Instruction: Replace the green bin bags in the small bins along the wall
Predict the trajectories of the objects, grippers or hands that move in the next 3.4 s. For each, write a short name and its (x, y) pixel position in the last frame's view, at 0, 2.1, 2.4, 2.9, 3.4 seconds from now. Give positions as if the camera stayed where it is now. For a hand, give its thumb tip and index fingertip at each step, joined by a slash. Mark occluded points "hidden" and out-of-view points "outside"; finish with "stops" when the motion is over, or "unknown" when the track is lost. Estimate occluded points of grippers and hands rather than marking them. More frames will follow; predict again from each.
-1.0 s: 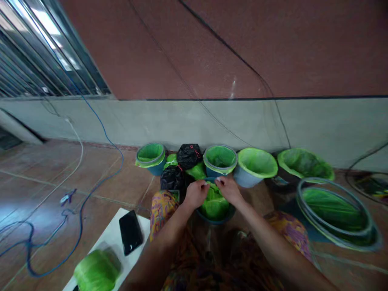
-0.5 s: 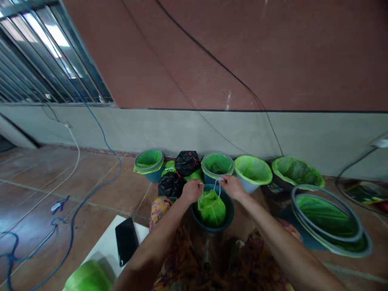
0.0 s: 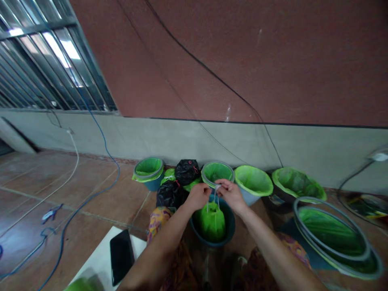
left hand: (209, 187)/(210, 192) (214, 210)/(218, 211) (216, 209)/(216, 215) (214, 203)/(214, 212) (217, 207)/(217, 209)
right hand: (218, 184)/(215, 182) (204, 180)/(205, 182) (199, 177)/(200, 176) (220, 203)/(213, 198) (209, 201)/(208, 204)

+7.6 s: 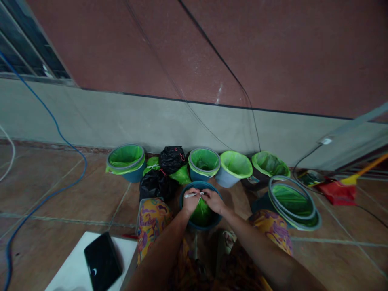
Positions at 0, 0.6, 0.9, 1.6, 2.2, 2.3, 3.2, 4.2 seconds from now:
left hand: (200, 194)/(200, 196) (202, 195)/(202, 197) (204, 196)/(202, 197) (203, 197)/(203, 199) (198, 197)/(196, 200) (201, 193)/(199, 198) (209, 193)/(208, 196) (203, 197)/(209, 195)
right hand: (202, 196)/(199, 195) (206, 194)/(206, 196) (206, 192)/(208, 195) (211, 199)/(211, 199) (220, 203)/(219, 204) (219, 199)/(218, 203) unknown

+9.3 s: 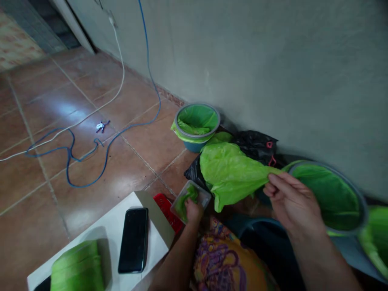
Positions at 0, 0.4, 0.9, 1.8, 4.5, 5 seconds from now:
empty green bin bag: (232, 173) outside outside hidden hidden hidden
bundle of spare green bin bags: (187, 199) (203, 237) hidden hidden hidden hidden
left hand: (200, 203)/(194, 197) (330, 261)/(364, 231) unknown

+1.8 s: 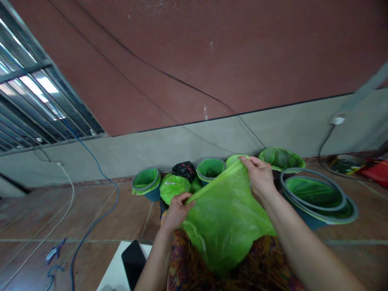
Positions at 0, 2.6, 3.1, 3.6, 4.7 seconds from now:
empty green bin bag: (226, 217) hidden (250, 199) (230, 203) (251, 199)
left hand: (196, 202)/(196, 203) (165, 190)/(161, 186) (204, 211)/(204, 206) (196, 200)/(194, 191) (198, 205)/(204, 201)

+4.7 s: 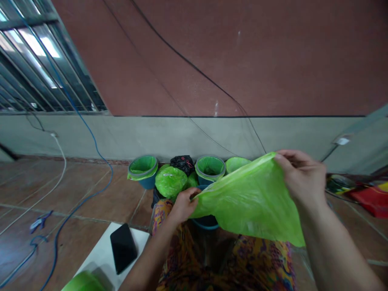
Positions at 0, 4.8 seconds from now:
empty green bin bag: (255, 200) (210, 209)
left hand: (197, 199)/(204, 196) (188, 203)/(186, 198)
right hand: (273, 156)/(274, 155) (227, 217)/(226, 219)

